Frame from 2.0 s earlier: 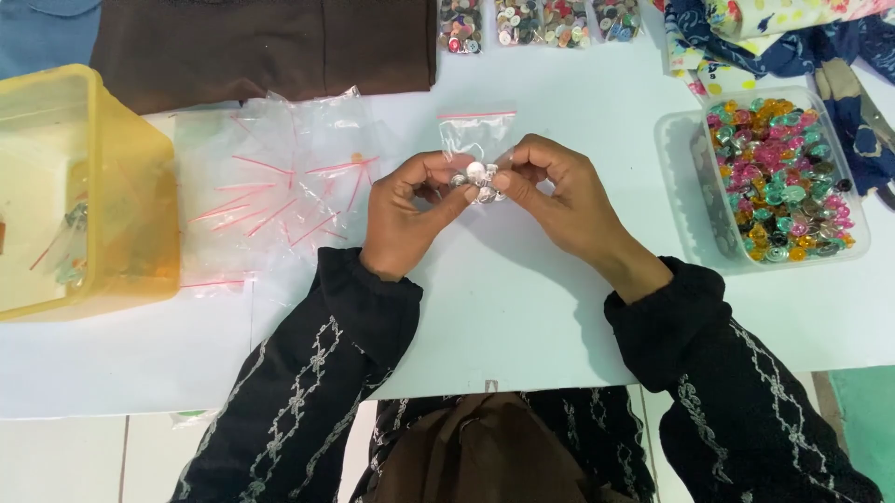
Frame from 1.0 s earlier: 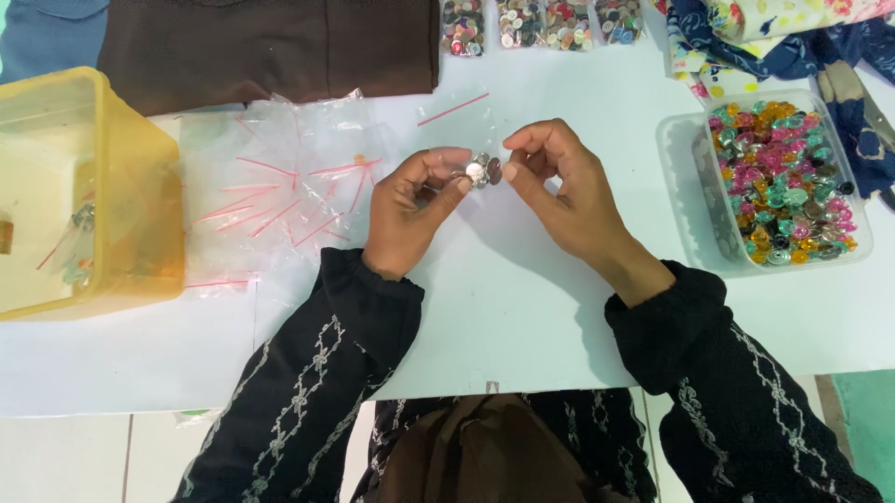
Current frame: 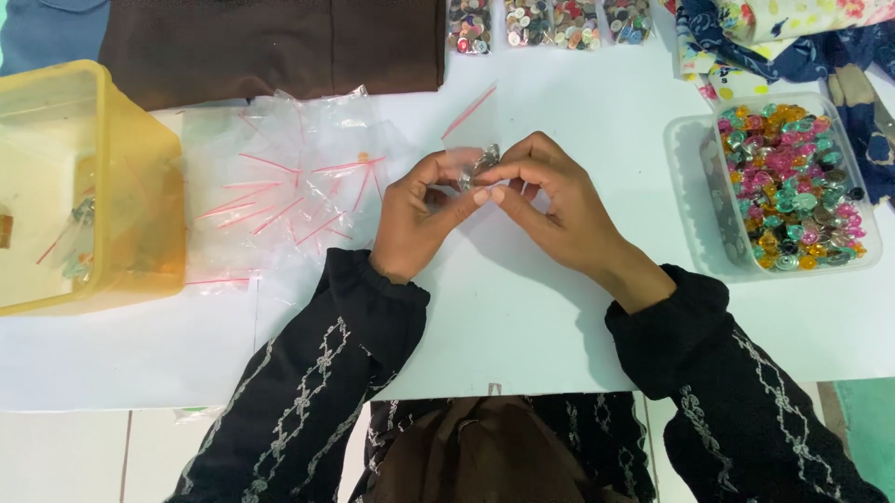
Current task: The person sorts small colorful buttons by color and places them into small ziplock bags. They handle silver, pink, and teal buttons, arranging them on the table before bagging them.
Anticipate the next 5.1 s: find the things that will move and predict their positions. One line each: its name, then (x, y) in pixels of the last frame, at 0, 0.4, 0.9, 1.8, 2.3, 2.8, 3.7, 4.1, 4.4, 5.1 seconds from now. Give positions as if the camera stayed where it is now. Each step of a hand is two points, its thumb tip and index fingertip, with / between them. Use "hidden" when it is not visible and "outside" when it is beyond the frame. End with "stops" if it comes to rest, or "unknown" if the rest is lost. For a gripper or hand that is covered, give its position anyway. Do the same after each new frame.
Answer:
small ziplock bag of silver buttons: (475, 145) (474, 154) (480, 157) (488, 190) (485, 201) (488, 196) (485, 196) (480, 191) (487, 187) (478, 172)
left hand: (490, 194)/(478, 153) (485, 191)/(484, 161) (488, 198)/(473, 156) (474, 179)/(473, 175) (476, 181)/(475, 173) (472, 182)/(472, 178) (477, 207)/(475, 189) (468, 198)/(469, 192) (467, 197)/(466, 163) (483, 199)/(469, 135)
right hand: (491, 187)/(486, 181) (501, 179)/(503, 172) (496, 192)/(498, 183) (497, 194)/(495, 191) (502, 184)/(501, 177) (509, 178)/(515, 180) (494, 214)/(494, 188) (490, 219)/(486, 215) (506, 186)/(515, 148) (489, 203)/(502, 138)

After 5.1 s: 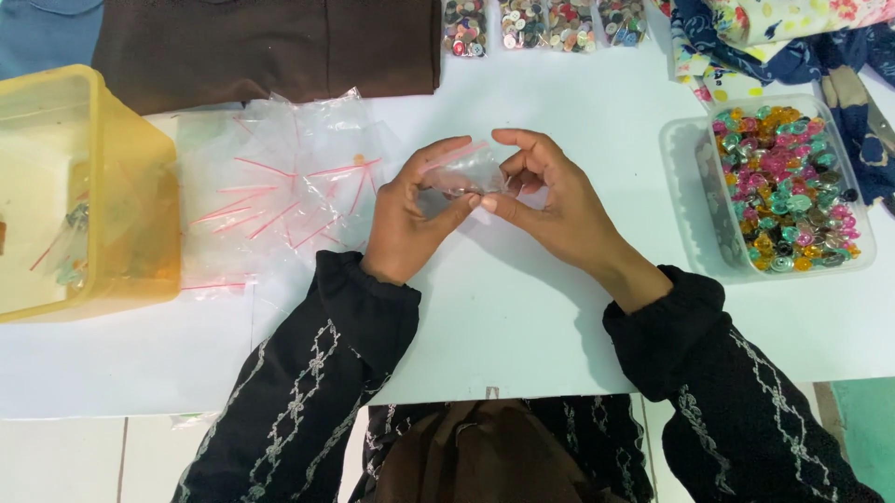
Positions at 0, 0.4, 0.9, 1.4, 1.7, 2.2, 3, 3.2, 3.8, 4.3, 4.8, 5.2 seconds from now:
small ziplock bag of silver buttons: (473, 173) (470, 165) (476, 164) (475, 229) (479, 227) (477, 229) (480, 228) (481, 229) (479, 217) (482, 209) (484, 197) (489, 199)
left hand: (478, 200)/(464, 137) (482, 205)/(468, 156) (484, 207)/(471, 169) (464, 193)/(477, 186) (470, 195)/(481, 184) (468, 194)/(482, 188) (471, 195)/(480, 188) (471, 199)/(484, 192) (468, 194)/(475, 179) (467, 187)/(470, 163) (440, 169)/(454, 145) (471, 205)/(480, 193)
right hand: (484, 205)/(497, 139) (482, 202)/(485, 188) (494, 195)/(494, 193) (490, 198)/(488, 186) (498, 192)/(494, 183) (501, 192)/(498, 182) (503, 182)/(498, 190) (502, 184)/(498, 191) (500, 185)/(494, 194) (523, 158)/(501, 155) (518, 160)/(507, 145) (516, 193)/(487, 186)

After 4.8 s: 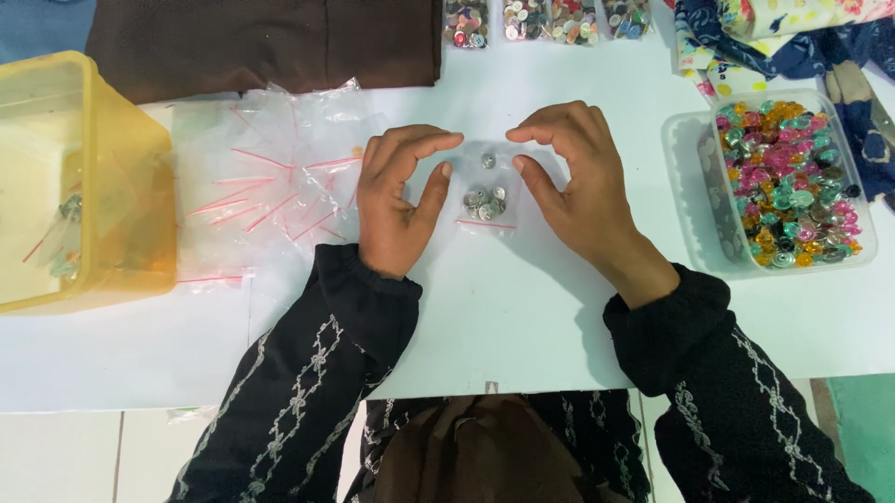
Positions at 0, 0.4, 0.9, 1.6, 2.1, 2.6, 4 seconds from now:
small ziplock bag of silver buttons: (487, 189) (491, 191) (483, 190) (479, 197) (466, 196) (20, 206) hidden
left hand: (443, 159)/(457, 135) (473, 197)/(482, 185) (478, 201)/(477, 192) (476, 202)/(467, 164) (466, 202)/(464, 142) (67, 202)/outside (174, 196)/(149, 147)
right hand: (521, 151)/(511, 135) (519, 185)/(489, 178) (496, 207)/(496, 197) (491, 199)/(487, 174) (485, 188)/(481, 183) (76, 184)/(74, 154) (482, 248)/(468, 207)

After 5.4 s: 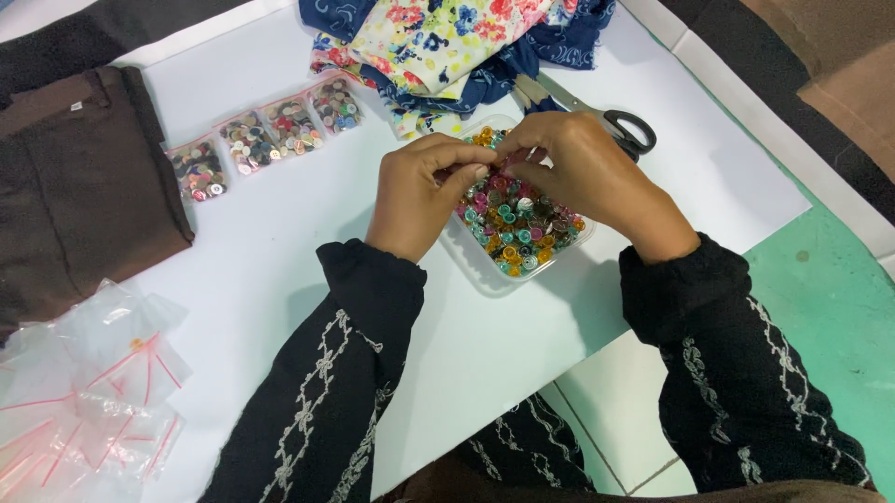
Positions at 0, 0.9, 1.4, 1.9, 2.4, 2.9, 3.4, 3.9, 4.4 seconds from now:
bunch of pink buttons: hidden hidden hidden (305, 296) (286, 298) (309, 296) stops
left hand: (485, 165)/(495, 150) (470, 181)/(478, 163) (449, 192)/(453, 173) (313, 294)/(314, 263) (330, 312)/(307, 258) (334, 305)/(330, 267) (444, 192)/(454, 165) (480, 172)/(475, 157) (482, 162)/(492, 149)
right hand: (509, 172)/(495, 159) (490, 187)/(474, 178) (498, 177)/(488, 159) (331, 293)/(308, 291) (334, 294)/(305, 278) (340, 303)/(342, 302) (507, 196)/(494, 188) (487, 206)/(477, 195) (504, 175)/(491, 168)

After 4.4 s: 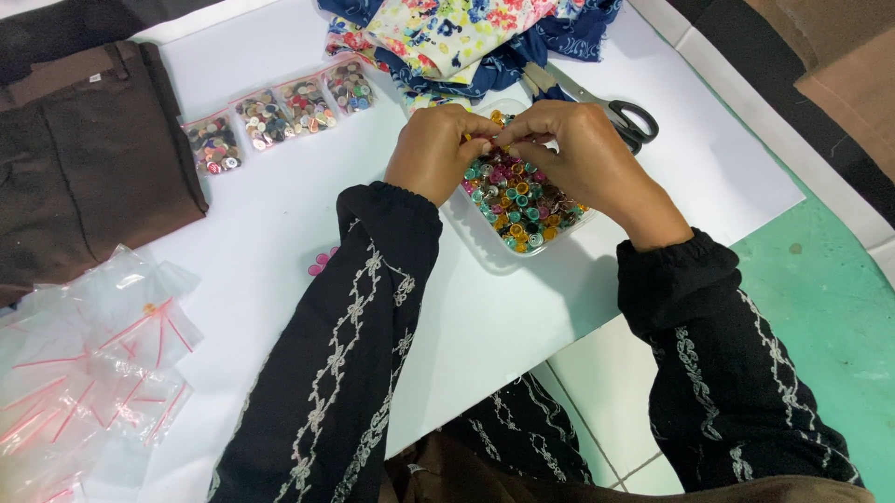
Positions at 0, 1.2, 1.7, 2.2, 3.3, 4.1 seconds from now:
left hand: (487, 142)/(498, 129) (295, 262)/(298, 235) (327, 286)/(300, 233) (323, 282)/(307, 235) (320, 278)/(303, 241) (331, 279)/(311, 247)
right hand: (510, 150)/(498, 142) (324, 253)/(305, 252) (331, 261)/(308, 250) (351, 261)/(328, 246) (346, 259)/(326, 239) (338, 263)/(321, 243)

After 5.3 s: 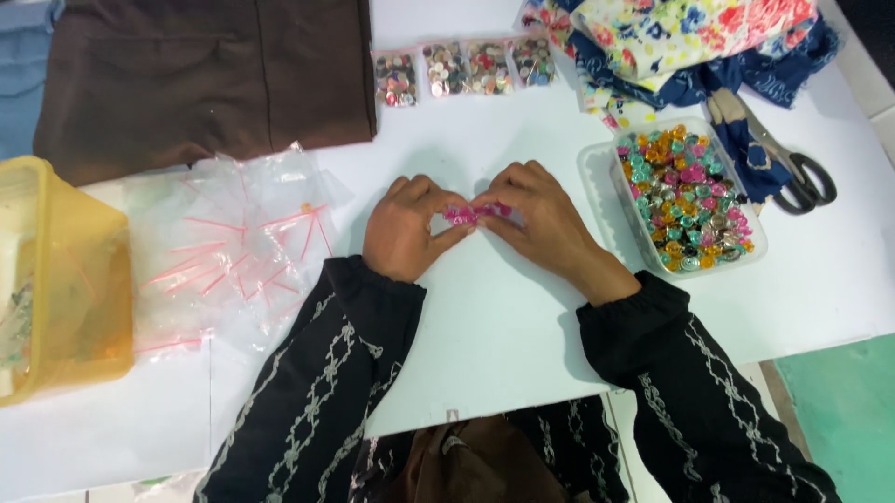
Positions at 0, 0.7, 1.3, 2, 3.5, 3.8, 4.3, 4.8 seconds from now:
left hand: (468, 221)/(463, 206) (471, 216)/(466, 201) (467, 212)/(464, 193) (467, 218)/(468, 190) (457, 228)/(459, 195) (449, 214)/(454, 195) (449, 204)/(460, 193) (463, 220)/(469, 185)
right hand: (480, 218)/(473, 209) (480, 215)/(476, 199) (483, 215)/(474, 185) (496, 218)/(479, 189) stops

